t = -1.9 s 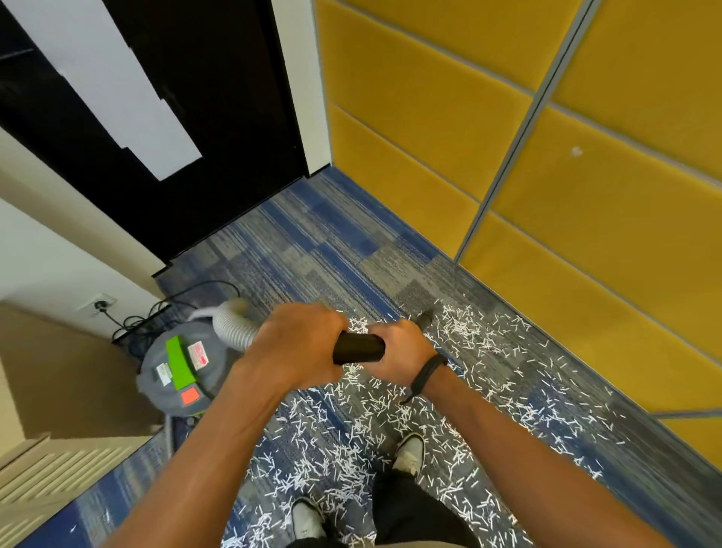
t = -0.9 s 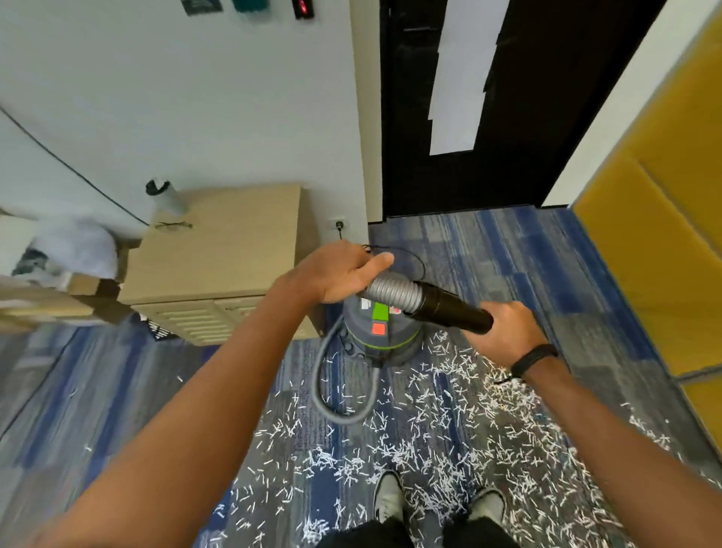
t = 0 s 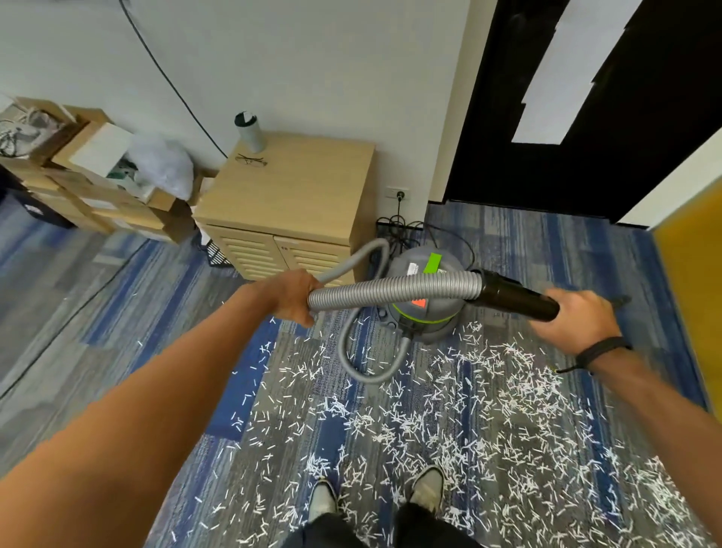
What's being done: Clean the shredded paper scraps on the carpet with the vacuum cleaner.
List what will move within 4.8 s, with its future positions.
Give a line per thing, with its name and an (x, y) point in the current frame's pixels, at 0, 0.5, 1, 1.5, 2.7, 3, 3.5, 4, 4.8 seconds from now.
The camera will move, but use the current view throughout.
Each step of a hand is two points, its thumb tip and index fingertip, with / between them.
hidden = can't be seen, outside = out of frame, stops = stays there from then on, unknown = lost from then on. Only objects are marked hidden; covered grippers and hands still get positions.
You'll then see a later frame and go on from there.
black vacuum wand with nozzle: (530, 302) (480, 337) (457, 348) (426, 360) (391, 401) (412, 387) (424, 388) (448, 369) (464, 389)
grey ribbed vacuum hose: (344, 296) (247, 353) (84, 400) (236, 379) (285, 365) (303, 354) (322, 334) (313, 346) (329, 356)
left hand: (306, 324)/(318, 303) (234, 385)/(240, 389) (105, 397)/(195, 428) (219, 422)/(226, 414) (371, 416)/(373, 388) (393, 395)/(400, 374) (406, 390)/(420, 366) (425, 365)/(434, 357) (444, 383)/(450, 374)
right hand: (531, 319)/(543, 317) (480, 354)/(492, 361) (448, 372)/(455, 369) (425, 380)/(438, 387) (391, 409)/(397, 403) (409, 391)/(416, 387) (411, 395)/(427, 389) (430, 373)/(444, 373) (443, 391)/(456, 390)

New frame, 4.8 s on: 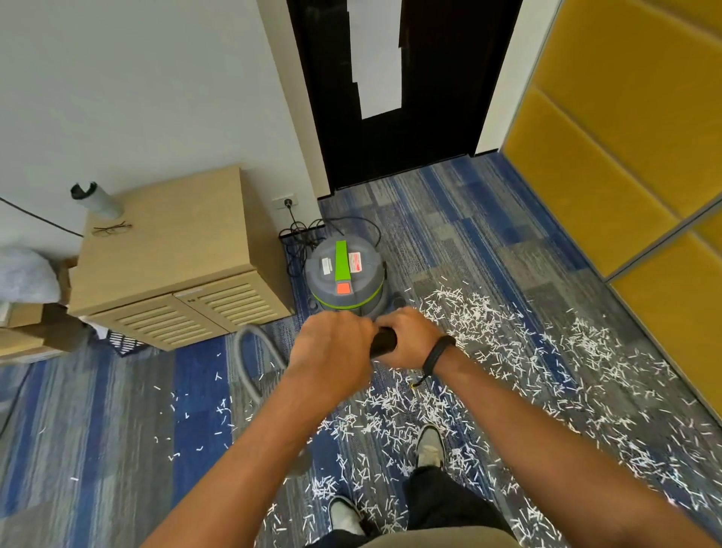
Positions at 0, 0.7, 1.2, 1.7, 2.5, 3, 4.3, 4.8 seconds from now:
black vacuum wand with nozzle: (384, 340) (389, 333) (420, 342) (442, 331) (455, 304) (498, 299) (415, 309) (427, 329)
grey ribbed vacuum hose: (245, 373) (255, 366) (264, 368) (288, 358) (323, 327) (366, 308) (270, 332) (268, 331)
left hand: (359, 342)/(363, 333) (367, 338)/(372, 327) (402, 346)/(409, 325) (426, 334)/(438, 312) (448, 307)/(452, 285) (494, 302)/(498, 282) (378, 297)/(391, 290) (394, 328)/(412, 295)
right hand: (371, 351)/(383, 345) (376, 344)/(389, 338) (407, 350)/(424, 347) (430, 339)/(448, 338) (445, 311)/(454, 310) (484, 310)/(499, 310) (407, 321)/(417, 321) (417, 340)/(423, 337)

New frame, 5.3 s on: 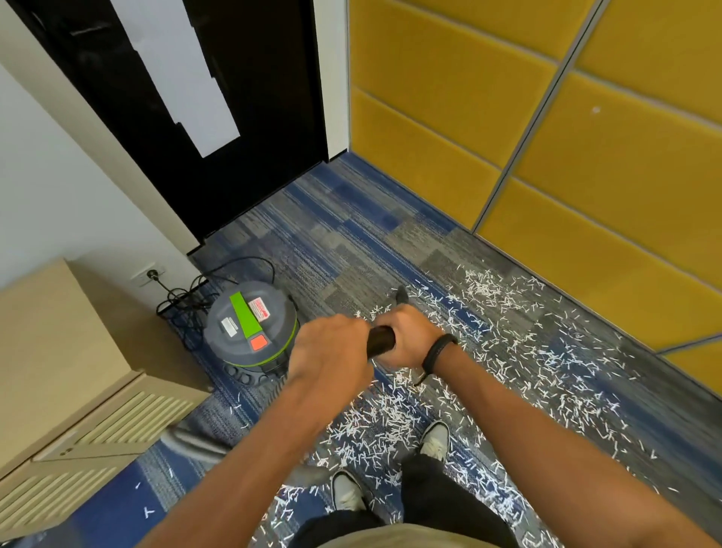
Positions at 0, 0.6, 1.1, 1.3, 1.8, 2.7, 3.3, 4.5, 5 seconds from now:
black vacuum wand with nozzle: (381, 339) (424, 325) (447, 331) (438, 328) (400, 327) (466, 309) (473, 291) (538, 285) (540, 266)
grey ribbed vacuum hose: (203, 452) (253, 415) (267, 409) (264, 408) (258, 408) (369, 338) (383, 313) (449, 280) (458, 256)
left hand: (359, 348)/(359, 334) (409, 328)/(409, 313) (437, 330)/(441, 315) (424, 331)/(429, 316) (385, 333)/(386, 318) (454, 311)/(459, 298) (467, 288)/(471, 279) (539, 284)/(548, 269) (543, 260)/(550, 252)
right hand: (372, 349)/(381, 345) (409, 336)/(421, 333) (430, 339)/(436, 336) (422, 338)/(434, 337) (386, 337)/(397, 332) (448, 319)/(457, 316) (454, 300)/(466, 299) (519, 294)/(531, 293) (522, 275)/(533, 276)

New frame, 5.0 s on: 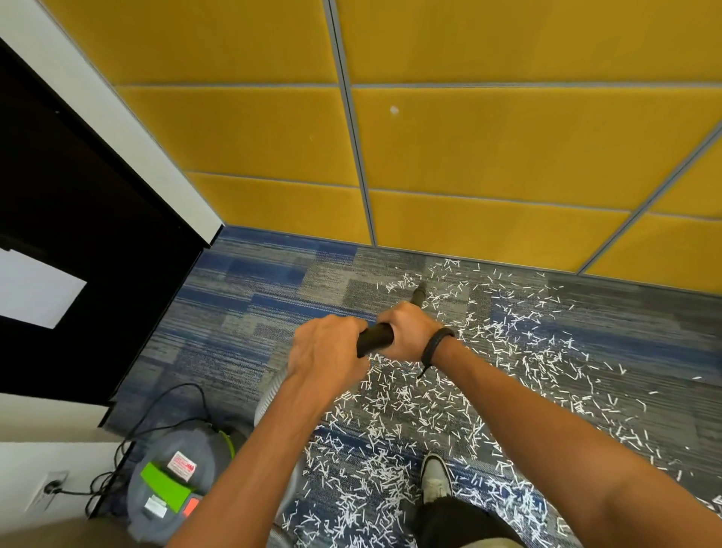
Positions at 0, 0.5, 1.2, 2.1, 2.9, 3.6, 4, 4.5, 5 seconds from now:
black vacuum wand with nozzle: (377, 337) (348, 327) (385, 298) (370, 328) (354, 396) (349, 381) (363, 372) (382, 365) (419, 342)
grey ribbed vacuum hose: (267, 401) (243, 403) (287, 359) (259, 392) (214, 458) (217, 451) (230, 433) (247, 420) (293, 394)
left hand: (364, 345)/(370, 329) (337, 336)/(341, 320) (377, 303)/(380, 289) (360, 341)/(368, 319) (330, 411)/(344, 393) (335, 396)/(347, 374) (352, 390)/(369, 365) (373, 383)/(387, 352) (411, 352)/(419, 335)
right hand: (373, 344)/(384, 340) (346, 336)/(353, 334) (377, 307)/(387, 306) (365, 339)/(378, 333) (355, 401)/(362, 394) (349, 386)/(354, 381) (364, 378)/(371, 373) (379, 372)/(388, 365) (406, 351)/(416, 347)

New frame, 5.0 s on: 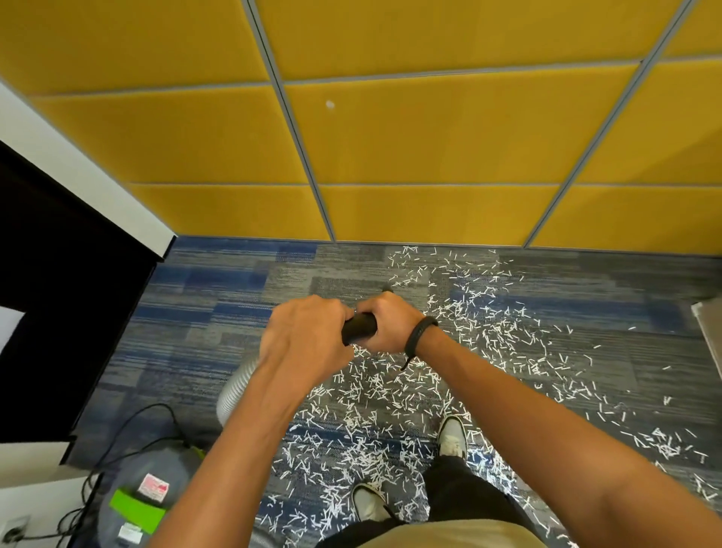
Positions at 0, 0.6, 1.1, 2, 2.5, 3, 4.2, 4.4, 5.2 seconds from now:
black vacuum wand with nozzle: (360, 327) (411, 319) (382, 307) (383, 300) (405, 286) (408, 266) (414, 252) (410, 256) (410, 299)
grey ribbed vacuum hose: (235, 391) (298, 360) (273, 355) (270, 367) (306, 347) (318, 324) (327, 297) (323, 302) (303, 353)
left hand: (348, 335)/(357, 319) (397, 327)/(400, 308) (376, 316)/(369, 299) (369, 306)/(367, 294) (400, 292)/(395, 277) (402, 268)/(396, 259) (413, 254)/(407, 239) (408, 257)/(403, 243) (403, 303)/(400, 289)
right hand: (352, 337)/(361, 331) (406, 328)/(414, 324) (377, 316)/(387, 312) (375, 315)/(384, 305) (398, 298)/(405, 293) (399, 278)/(408, 275) (405, 266)/(413, 262) (402, 267)/(409, 265) (401, 310)/(409, 304)

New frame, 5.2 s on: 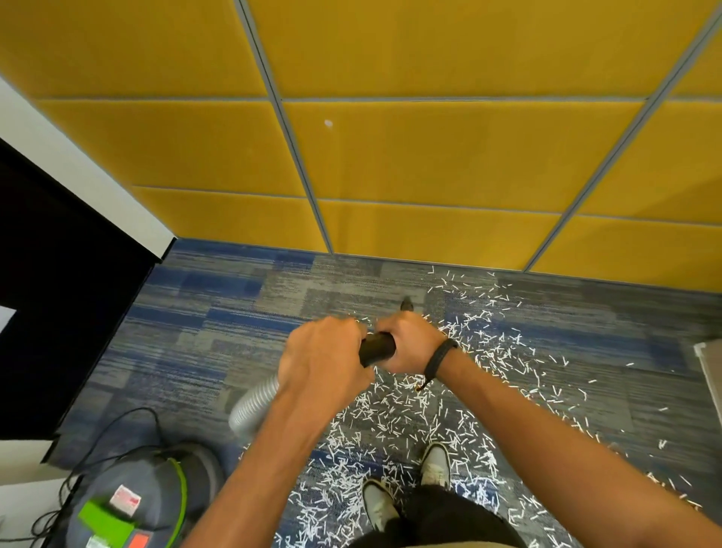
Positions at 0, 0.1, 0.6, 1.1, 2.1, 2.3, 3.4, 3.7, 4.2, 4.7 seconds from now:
black vacuum wand with nozzle: (378, 347) (373, 352) (395, 313) (448, 290) (552, 301) (554, 303) (534, 312) (499, 314) (461, 322) (471, 331)
grey ribbed vacuum hose: (253, 407) (248, 413) (288, 369) (345, 343) (451, 338) (452, 339) (431, 348) (398, 356) (358, 380) (370, 388)
left hand: (365, 357)/(365, 339) (359, 361)/(359, 345) (394, 325)/(386, 299) (437, 298)/(436, 283) (552, 307)/(551, 292) (553, 309)/(554, 293) (533, 319)/(540, 303) (497, 324)/(502, 302) (456, 331)/(459, 312) (468, 339)/(474, 317)
right hand: (371, 354)/(380, 349) (366, 358)/(375, 354) (387, 318)/(395, 313) (443, 301)/(450, 299) (539, 311)/(550, 309) (542, 311)/(555, 310) (525, 321)/(538, 318) (490, 323)/(498, 320) (448, 331)/(458, 329) (459, 339)/(474, 334)

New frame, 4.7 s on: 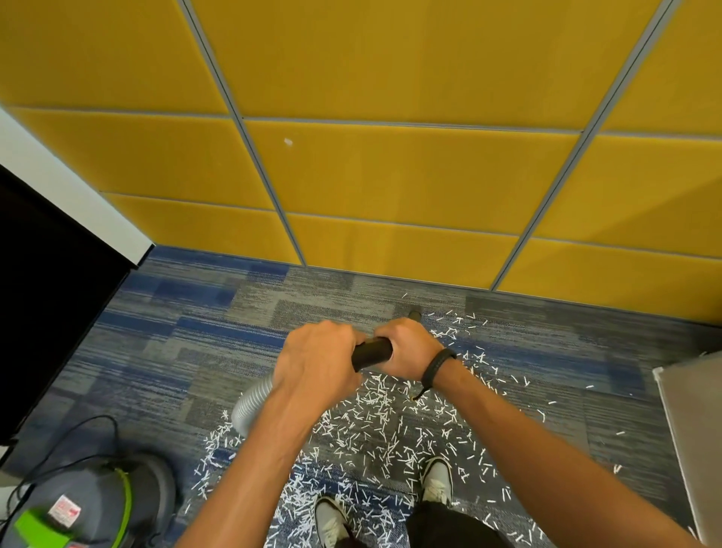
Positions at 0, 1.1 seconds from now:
black vacuum wand with nozzle: (373, 351) (467, 353)
grey ribbed vacuum hose: (252, 404) (348, 388)
left hand: (357, 359)/(369, 338) (459, 363)/(470, 335)
right hand: (371, 358)/(382, 354) (463, 362)/(474, 357)

